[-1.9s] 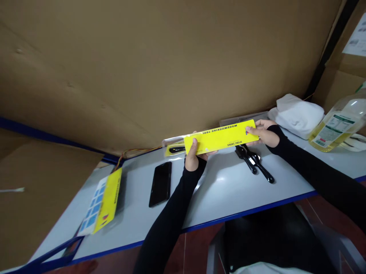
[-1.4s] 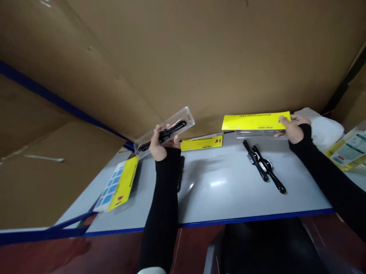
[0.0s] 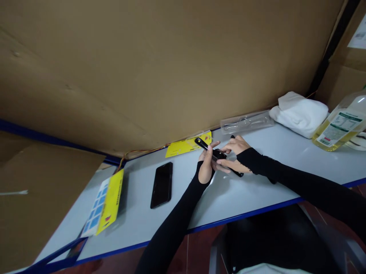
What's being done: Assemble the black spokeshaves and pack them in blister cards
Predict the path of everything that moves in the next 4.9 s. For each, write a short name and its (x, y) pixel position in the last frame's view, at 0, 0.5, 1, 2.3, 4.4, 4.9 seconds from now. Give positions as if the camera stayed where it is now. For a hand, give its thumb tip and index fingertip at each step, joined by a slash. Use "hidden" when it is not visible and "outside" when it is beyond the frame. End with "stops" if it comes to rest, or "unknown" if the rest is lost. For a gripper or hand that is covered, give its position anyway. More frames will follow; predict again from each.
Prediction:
clear plastic blister tray: (218, 156) (218, 154) (188, 161) (245, 121) (236, 121) (236, 121)
black spokeshave: (219, 156) (223, 165) hidden (263, 155) stops
yellow backing card: (111, 200) (111, 200) (111, 200) (111, 200) (111, 187) (181, 144)
left hand: (212, 142)/(219, 142) (224, 146)/(216, 142) (187, 142)/(196, 149) (222, 123)/(217, 127) (128, 190)/(121, 190) (178, 159)/(179, 146)
right hand: (219, 163)/(221, 156) (223, 144)/(213, 155) unknown

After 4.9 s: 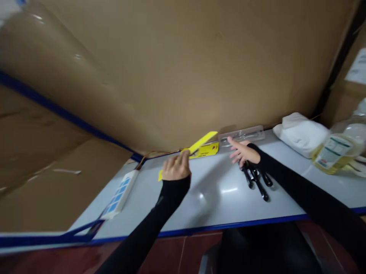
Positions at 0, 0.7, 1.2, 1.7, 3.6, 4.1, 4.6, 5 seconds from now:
yellow backing card: (192, 151) (235, 162) (218, 151) (236, 140) hidden (195, 152) stops
clear plastic blister tray: (192, 155) hidden hidden (198, 148) (187, 144) (210, 155) (219, 170) (201, 150)
black spokeshave: hidden hidden hidden (199, 150) (186, 147) (212, 157) (229, 170) (247, 154)
left hand: (187, 163)/(190, 152) (226, 146)/(237, 151) (218, 149)/(214, 144) (197, 141)/(202, 140) (185, 143)/(184, 140) (210, 144)/(215, 147) (221, 159)/(221, 154) (199, 149)/(193, 146)
right hand: (226, 138)/(232, 148) (225, 148)/(231, 150) (232, 151)/(240, 150) (250, 133)/(255, 134) unknown

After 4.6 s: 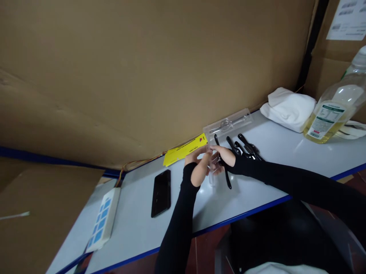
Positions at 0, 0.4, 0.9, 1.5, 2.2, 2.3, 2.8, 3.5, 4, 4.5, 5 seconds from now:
clear plastic blister tray: (212, 165) (188, 148) (203, 151) (206, 138) (228, 123) stops
black spokeshave: (223, 162) (239, 141) (255, 147) (264, 150) (264, 149) (264, 149) (264, 149) (263, 147) (231, 147) (223, 157) (224, 158)
left hand: (212, 152)/(210, 147) (184, 147)/(177, 145) (201, 147)/(201, 146) (205, 136)/(205, 138) (207, 131)/(203, 136) (208, 133)/(203, 136) (208, 134)/(206, 139) (207, 133)/(205, 139) (227, 135)/(239, 145) (219, 143)/(235, 153) (219, 140)/(236, 143)
right hand: (207, 145)/(208, 155) (228, 144)/(233, 144) (241, 147)/(251, 146) (251, 137)/(256, 138) unknown

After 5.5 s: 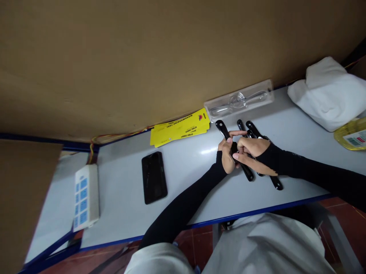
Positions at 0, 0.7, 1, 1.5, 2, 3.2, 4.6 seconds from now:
left hand: (230, 135)/(246, 135) (230, 134)/(242, 143) stops
right hand: (233, 156)/(242, 155) (240, 155)/(235, 155) (249, 151)/(240, 157) (249, 159)/(240, 160) (254, 159)/(244, 157) (256, 157)/(248, 160) (249, 154)/(249, 155)

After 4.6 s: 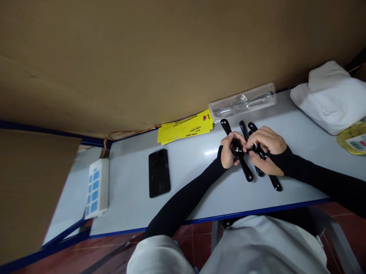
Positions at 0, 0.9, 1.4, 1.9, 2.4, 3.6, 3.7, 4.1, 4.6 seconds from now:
black spokeshave: (237, 150) (237, 149) (236, 150) (237, 150) (232, 149) (215, 150) stops
black spokeshave: (252, 148) (252, 148) (252, 148) (252, 148) (252, 148) (248, 141) (240, 152) (241, 159) (241, 159)
left hand: (234, 130)/(243, 143) (233, 129)/(243, 143) (233, 130)/(242, 144) (235, 127)/(243, 143) (230, 130)/(234, 143) (239, 149)/(245, 152) (240, 151)/(248, 159) (231, 148)/(244, 166) (231, 150)/(244, 169)
right hand: (249, 153)/(248, 155) (253, 159)/(245, 158) (242, 152)/(241, 150) (249, 151)/(252, 161) (245, 154)/(238, 144) (254, 150)/(245, 139) (249, 158)/(241, 149) (241, 164)/(239, 159) (247, 161)/(243, 165)

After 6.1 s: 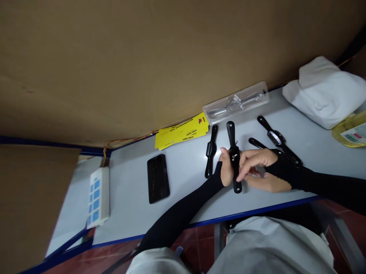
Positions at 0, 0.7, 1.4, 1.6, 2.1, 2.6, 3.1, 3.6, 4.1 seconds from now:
right hand: (241, 174)/(235, 175) (242, 174)/(233, 170) (245, 171)/(245, 179) (247, 169)/(240, 165) (248, 167)/(246, 167) (246, 170)/(240, 171) (248, 169)/(247, 172) (232, 166)/(234, 151) (240, 158)/(237, 165)

